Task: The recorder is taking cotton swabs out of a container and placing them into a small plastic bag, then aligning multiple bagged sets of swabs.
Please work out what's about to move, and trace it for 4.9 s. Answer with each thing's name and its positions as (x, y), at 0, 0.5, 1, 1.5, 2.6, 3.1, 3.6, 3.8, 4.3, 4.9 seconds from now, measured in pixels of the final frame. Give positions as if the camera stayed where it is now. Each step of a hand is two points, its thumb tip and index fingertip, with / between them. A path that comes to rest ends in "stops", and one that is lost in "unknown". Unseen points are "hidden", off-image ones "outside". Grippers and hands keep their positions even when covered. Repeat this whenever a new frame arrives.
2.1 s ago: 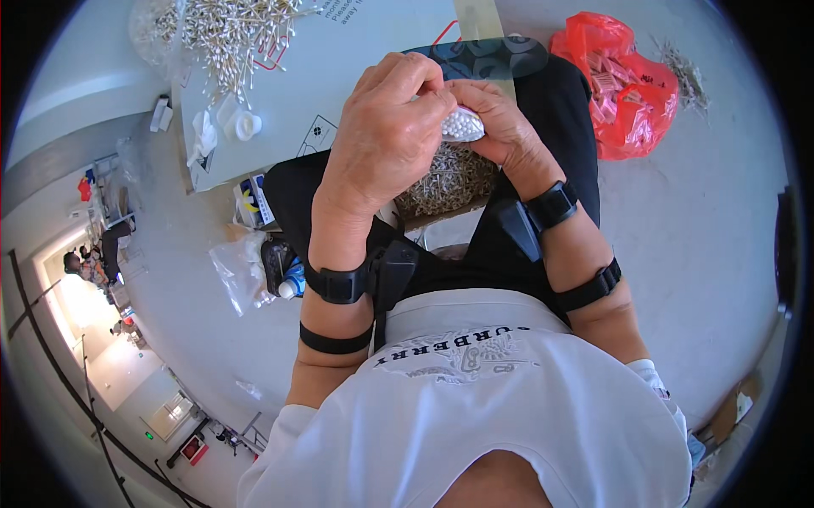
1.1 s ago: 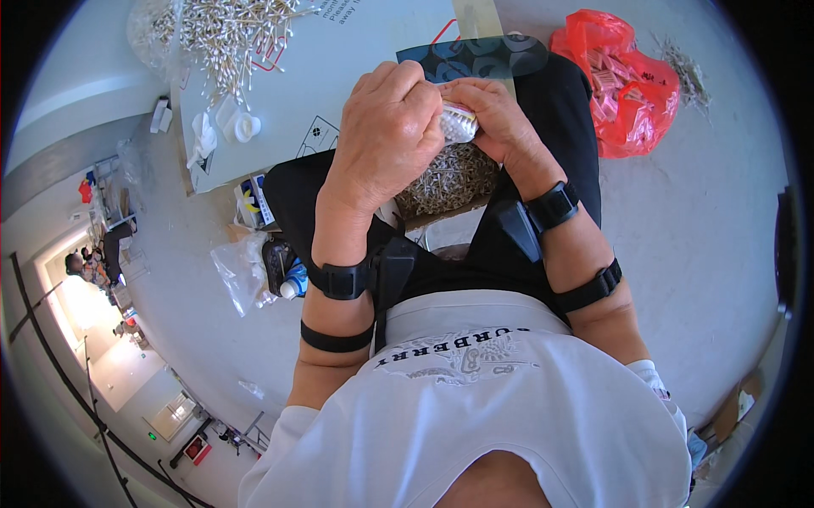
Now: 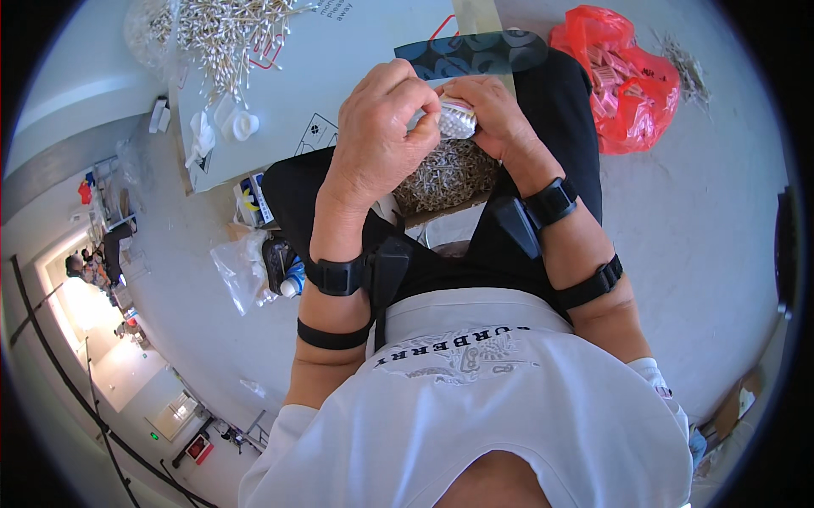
small clear bag of cotton swabs: (457, 118) (460, 103) (466, 104) (467, 107) (456, 100) (480, 87) (486, 99) (491, 103) (471, 96) (469, 98)
wooden cotton swab: hidden hidden hidden hidden (415, 103) (404, 130) hidden hidden hidden hidden
wooden cotton swab: hidden hidden hidden hidden hidden hidden hidden (314, 12) (319, 1) (448, 69)
left hand: (428, 117)/(422, 110) (429, 101)/(438, 86) (443, 93)/(450, 83) (446, 96)/(452, 87) (374, 121)/(374, 109) (367, 137)/(365, 134) (337, 59)/(333, 58) (314, 17)/(315, 13) (319, 1)/(314, 1) (448, 62)/(438, 55)
right hand: (446, 84)/(430, 93) (457, 62)/(451, 76) (459, 59)/(453, 77) (459, 63)/(452, 79) (458, 65)/(454, 79) (477, 57)/(474, 69) (480, 63)/(476, 74) (484, 60)/(477, 75) (466, 55)/(463, 66) (461, 60)/(459, 74)

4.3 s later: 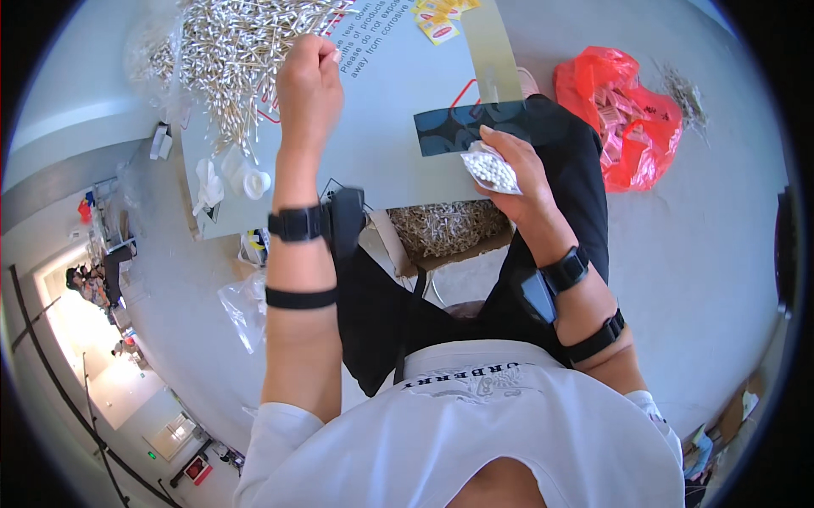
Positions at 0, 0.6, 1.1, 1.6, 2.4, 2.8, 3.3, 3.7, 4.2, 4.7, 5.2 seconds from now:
small clear bag of cotton swabs: (490, 169) (488, 170) (485, 170) (497, 181) (491, 176) (495, 180) (484, 181) (483, 185) (485, 180) (477, 163) (464, 166)
wooden cotton swab: (336, 57) (485, 179) hidden hidden hidden hidden hidden hidden hidden hidden hidden
left hand: (335, 57)/(330, 57) (485, 169)/(477, 166) (494, 167)/(490, 163) (502, 174)/(505, 169) (493, 193)/(480, 182) (496, 199)/(493, 198) (484, 183)/(475, 175) (482, 187)/(478, 171) (469, 191)/(473, 174) (456, 181)/(455, 173) (451, 172)/(452, 168)
right hand: (486, 124)/(483, 137) (482, 130)/(479, 145) (482, 129)/(473, 145) (479, 128)/(474, 145) (484, 127)/(475, 145) (484, 126)/(474, 144) (475, 130)/(471, 147) (475, 130)/(472, 148) (473, 135)/(473, 152) (492, 137)/(488, 143) (480, 175)/(476, 164)

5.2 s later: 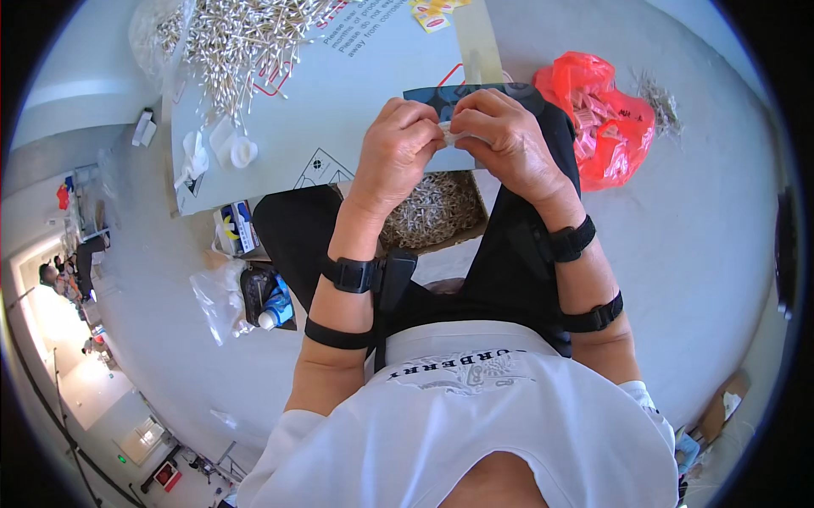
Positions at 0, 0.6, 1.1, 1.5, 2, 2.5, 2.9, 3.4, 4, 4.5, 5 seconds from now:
small clear bag of cotton swabs: (448, 133) (440, 122) (441, 128) (439, 131) (438, 128) (432, 130) (455, 126) (454, 124) (443, 120) (419, 154) (416, 226)
left hand: (435, 141)/(437, 134) (426, 125)/(423, 122) (426, 132)/(421, 130) (428, 136)/(418, 133) (420, 130)/(420, 123) (420, 130)/(421, 126) (423, 128)/(423, 125) (436, 125)/(434, 121) (404, 130)/(378, 104) (429, 167)/(410, 141) (453, 252)/(432, 212)
right hand: (463, 142)/(459, 130) (455, 124)/(469, 119) (457, 129)/(465, 123) (455, 133)/(469, 126) (455, 127)/(455, 120) (443, 126)/(447, 119) (495, 120)/(499, 116) (461, 120)/(465, 115) (469, 100)/(474, 100) (431, 182)/(427, 143) (448, 214)/(438, 196)

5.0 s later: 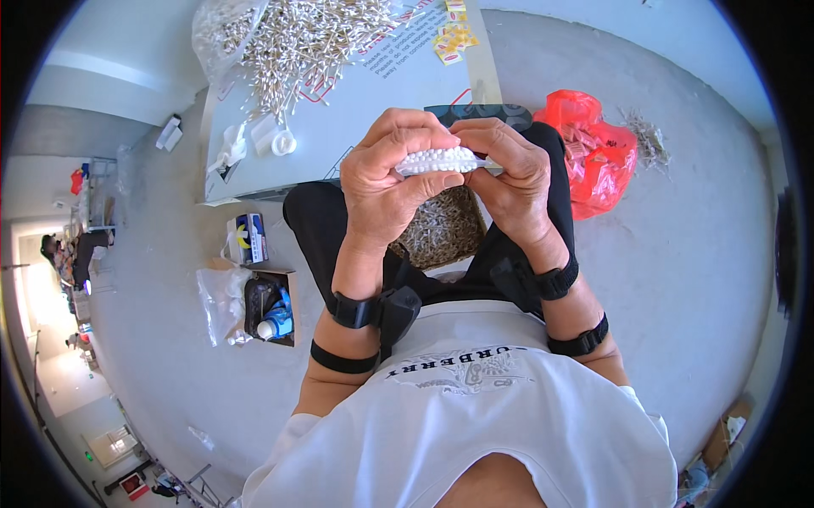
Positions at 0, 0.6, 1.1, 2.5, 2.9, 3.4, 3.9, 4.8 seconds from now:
small clear bag of cotton swabs: (439, 161) (442, 136) (449, 140) (432, 131) (440, 128) (451, 128) stops
left hand: (466, 177)/(452, 139) (438, 131)/(446, 120) (442, 141)/(451, 133) (450, 140)/(445, 121) (458, 138)/(452, 117) (443, 133)/(441, 132) (452, 137)/(450, 139) (444, 132)/(444, 137)
right hand: (461, 166)/(455, 140) (447, 146)/(443, 132) (449, 144)/(447, 139) (458, 139)/(455, 123) (462, 132)/(461, 120) (462, 118)/(460, 118) (451, 128)/(454, 144) (453, 127)/(455, 136)

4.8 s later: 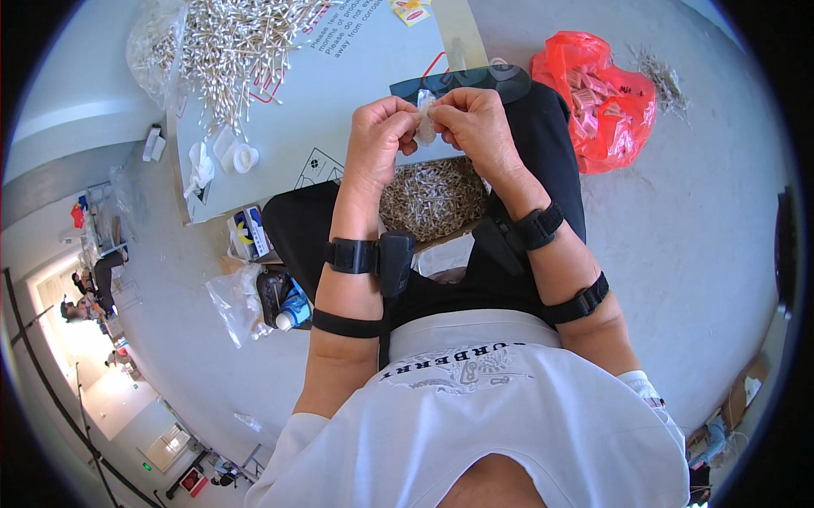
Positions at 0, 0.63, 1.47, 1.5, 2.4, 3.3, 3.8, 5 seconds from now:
small clear bag of cotton swabs: (426, 117) (427, 116) (426, 111) (425, 111) (442, 121) (460, 115) (452, 112) (462, 110)
left hand: (417, 115)/(418, 122) (429, 112)/(424, 119) (409, 107)/(405, 110) (407, 106)/(403, 109) (412, 125)/(421, 109) (427, 126)/(426, 107) (405, 122)/(410, 101) (421, 118)/(418, 103)
right hand: (429, 107)/(432, 118) (429, 105)/(437, 118) (438, 112)/(437, 122) (439, 113)/(438, 123) (469, 89)/(435, 92) (494, 84)/(493, 82) (499, 87)/(500, 83) (498, 83)/(510, 85)

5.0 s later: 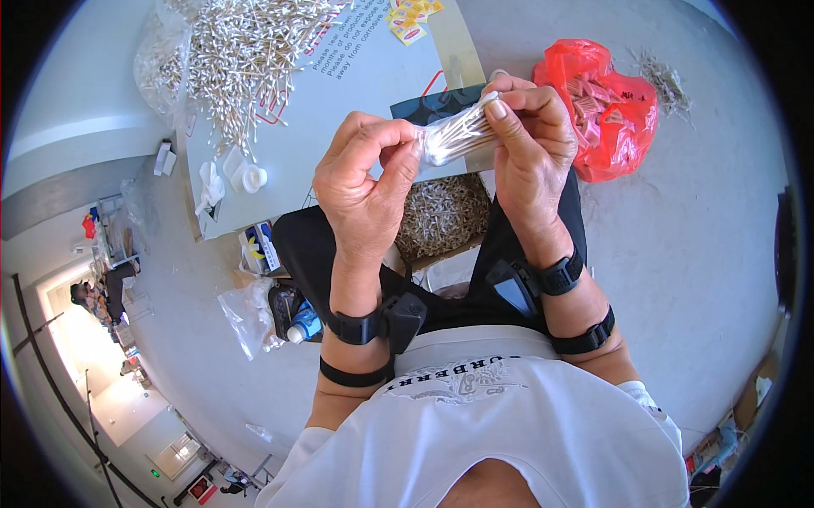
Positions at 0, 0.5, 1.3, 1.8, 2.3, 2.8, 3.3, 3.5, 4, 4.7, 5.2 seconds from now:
small clear bag of cotton swabs: (455, 133) (463, 136) (471, 136) (467, 134) (463, 133) (458, 133) (475, 110) (467, 110) (449, 110) (438, 113) (424, 117)
wooden cotton swab: hidden hidden hidden (450, 130) (455, 129) (436, 124) (399, 145) (397, 170) hidden hidden hidden
wooden cotton swab: hidden hidden hidden hidden hidden hidden hidden hidden hidden (347, 116) (387, 121)
left hand: (416, 143)/(412, 129) (434, 147)/(437, 129) (450, 145)/(443, 139) (442, 142)/(434, 148) (442, 146)/(427, 134) (421, 130)/(414, 126) (357, 143)/(358, 141) (382, 165)/(381, 166) (292, 125)/(283, 135) (324, 142)/(321, 136) (363, 137)/(364, 128)
right hand: (490, 104)/(502, 105) (490, 107)/(495, 107) (498, 107)/(500, 106) (495, 105)/(498, 106) (493, 106)/(490, 107) (491, 106)/(486, 110) (505, 91)/(500, 91) (492, 91)/(486, 88) (472, 88)/(464, 85) (461, 87)/(461, 87) (453, 84)/(457, 87)

